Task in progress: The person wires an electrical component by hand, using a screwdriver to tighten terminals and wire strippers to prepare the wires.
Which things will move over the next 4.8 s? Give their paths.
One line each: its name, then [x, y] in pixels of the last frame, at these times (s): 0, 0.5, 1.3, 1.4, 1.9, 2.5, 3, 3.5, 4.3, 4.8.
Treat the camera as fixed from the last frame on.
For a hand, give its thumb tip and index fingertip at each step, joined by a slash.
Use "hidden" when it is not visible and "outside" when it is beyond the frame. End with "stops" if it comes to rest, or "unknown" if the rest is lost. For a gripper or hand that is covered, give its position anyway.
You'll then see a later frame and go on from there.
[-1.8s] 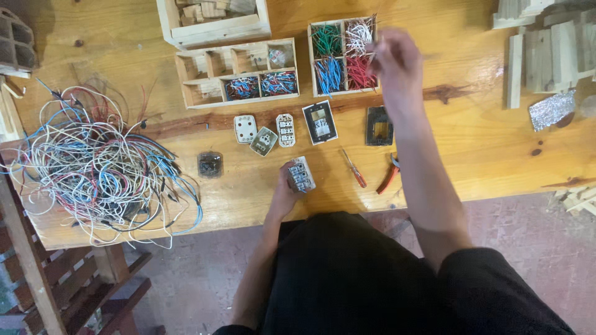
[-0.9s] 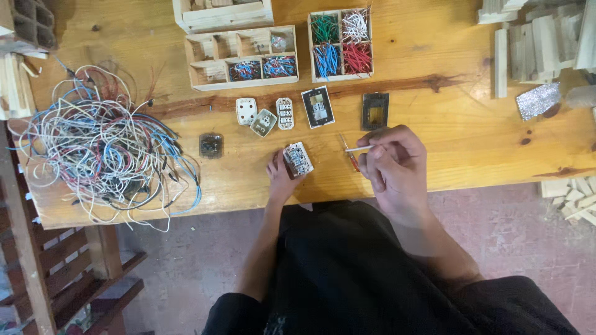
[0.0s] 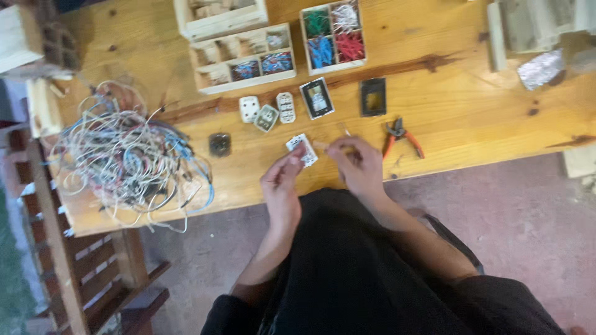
short white wire: [324, 145] [352, 24] hidden hidden hidden hidden hidden hidden hidden hidden
short white wire: hidden hidden hidden hidden hidden [351, 11] outside [320, 88] [293, 175] [283, 214]
left hand: [297, 158]/[299, 149] [292, 134]/[289, 123] [340, 103]/[338, 90] [341, 104]/[339, 92] [333, 106]/[331, 93] [326, 117]/[323, 105] [343, 24]/[335, 3] [318, 92]/[317, 85] [289, 168]/[296, 164] [290, 205]/[293, 206]
right hand: [332, 152]/[331, 147] [350, 22]/[350, 25] [354, 14]/[353, 13] [357, 13]/[352, 12] [358, 10]/[355, 3] [352, 11]/[347, 9] outside [321, 87]/[318, 80] [287, 176]/[292, 155] [289, 202]/[281, 198]

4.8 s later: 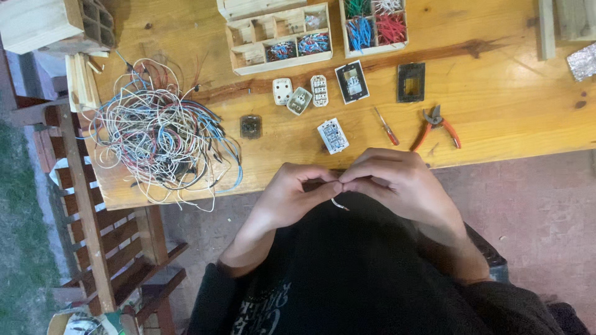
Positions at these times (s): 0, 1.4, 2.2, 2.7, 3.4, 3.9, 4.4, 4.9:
orange-handled cutters: [435, 126] [435, 124] [357, 160] [314, 155] [314, 153] [283, 80] [271, 62] [274, 58]
short white wire: [336, 195] [355, 137] [325, 129] [288, 137] [291, 141] [269, 65] [271, 54] [270, 47]
left hand: [341, 187]/[344, 188] [352, 137]/[358, 140] [319, 128]/[324, 130] [281, 139]/[285, 138] [294, 139]/[299, 141] [271, 70]/[276, 72] [272, 58]/[276, 62] [271, 51]/[275, 56]
right hand: [345, 182]/[339, 178] [409, 142]/[456, 129] [349, 191]/[350, 166] [317, 181]/[321, 160] [317, 177]/[319, 163] [282, 104]/[294, 99] [274, 81]/[279, 83] [276, 79]/[278, 88]

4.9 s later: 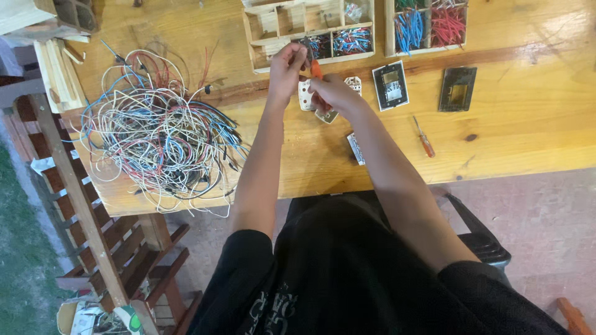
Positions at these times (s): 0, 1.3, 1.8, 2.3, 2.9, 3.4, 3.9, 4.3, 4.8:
orange-handled cutters: [315, 67] [354, 38] [330, 57] [371, 67] [487, 132] stops
short white wire: [304, 45] hidden hidden [316, 110] [390, 166] [426, 215] [390, 208] [357, 210] [354, 211]
left hand: [305, 50]/[309, 56] [302, 57]/[308, 57] [295, 76]/[300, 78] [313, 112]/[319, 113] [384, 169]/[401, 159] [408, 209]/[422, 205] [380, 213]/[392, 195] [351, 216]/[362, 205] [348, 215]/[356, 214]
right hand: [312, 89]/[313, 99] [339, 44]/[333, 63] [329, 75]/[343, 57] [355, 91]/[377, 69] [469, 132]/[503, 136] [438, 230]/[440, 212] [401, 206]/[407, 204] [373, 210]/[369, 209] [387, 183]/[376, 193]

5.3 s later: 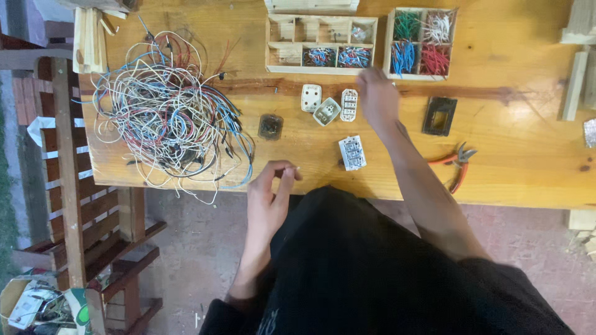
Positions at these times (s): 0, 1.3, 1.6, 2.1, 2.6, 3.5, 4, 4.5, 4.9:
orange-handled cutters: [458, 160] [458, 160] [462, 158] [472, 156] [409, 200] [393, 194] [392, 190] [390, 190] [388, 195]
short white wire: [294, 168] [345, 169] [387, 176] [403, 186] [382, 182] [370, 179] [370, 178] [366, 179] [362, 186]
left hand: [287, 169]/[297, 172] [346, 171]/[350, 175] [386, 177]/[390, 180] [399, 188]/[406, 190] [375, 184]/[381, 182] [370, 185]/[377, 187] [368, 182]/[378, 184] [366, 186]/[374, 192] [363, 191]/[369, 202]
right hand: [357, 79]/[362, 81] [353, 171]/[346, 166] [445, 145]/[467, 165] [458, 166]/[467, 153] [399, 220]/[410, 179] [383, 211]/[397, 175] [386, 206]/[398, 175] [385, 208]/[397, 173] [384, 213]/[396, 177]

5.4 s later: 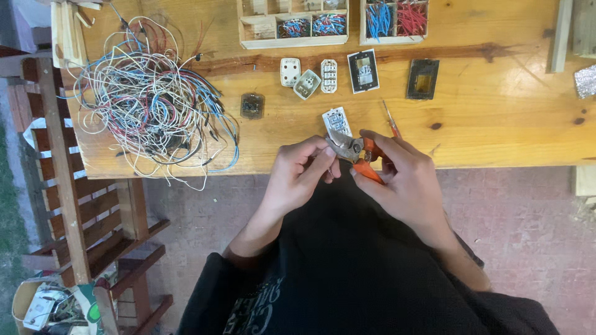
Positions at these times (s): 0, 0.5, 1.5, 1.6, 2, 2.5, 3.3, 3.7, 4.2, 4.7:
orange-handled cutters: [360, 154] [364, 151] [368, 152] [367, 152] [366, 152] [369, 142] [369, 137] [367, 141] stops
short white wire: [330, 143] [332, 142] [338, 146] [338, 145] [338, 144] [337, 134] [339, 127] [336, 130] stops
left hand: [331, 148]/[338, 164] [331, 143]/[336, 146] [331, 146]/[338, 152] [338, 145]/[338, 158] [339, 145]/[336, 160] [336, 136]/[337, 140] [339, 130]/[342, 130] [337, 129]/[340, 144] [336, 129]/[341, 145] [340, 134]/[335, 135]
right hand: [358, 174]/[364, 137] [357, 168]/[369, 133] [358, 170]/[370, 139] [360, 171]/[370, 142] [358, 174]/[368, 141] [359, 164]/[371, 132] [360, 159]/[372, 127] [360, 162]/[370, 130] [361, 165]/[372, 129] [364, 164]/[375, 134]

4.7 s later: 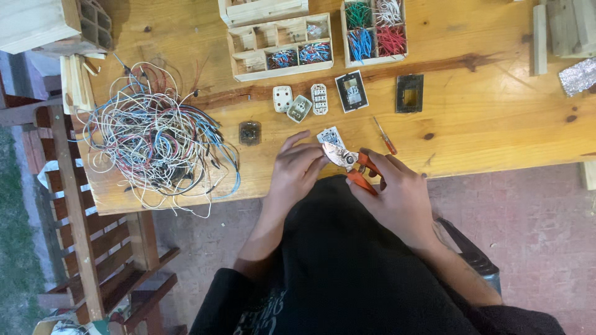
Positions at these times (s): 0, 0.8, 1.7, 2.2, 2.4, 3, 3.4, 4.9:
orange-handled cutters: [356, 166] [385, 170] [426, 177] [443, 132] [434, 130] stops
short white wire: [324, 154] [351, 159] [390, 166] [373, 160] [366, 167] [338, 172] [293, 139] [315, 164]
left hand: [330, 157]/[325, 158] [358, 160]/[354, 172] [393, 169]/[396, 172] [374, 165]/[383, 171] [368, 173]/[374, 175] [338, 175]/[340, 174] [292, 143]/[295, 142] [311, 168]/[319, 169]
right hand: [354, 184]/[362, 154] [379, 188]/[388, 156] [416, 200]/[419, 160] [432, 135]/[454, 138] [422, 130]/[454, 127] [342, 167]/[345, 168] [297, 72]/[297, 76] [323, 160]/[320, 162]

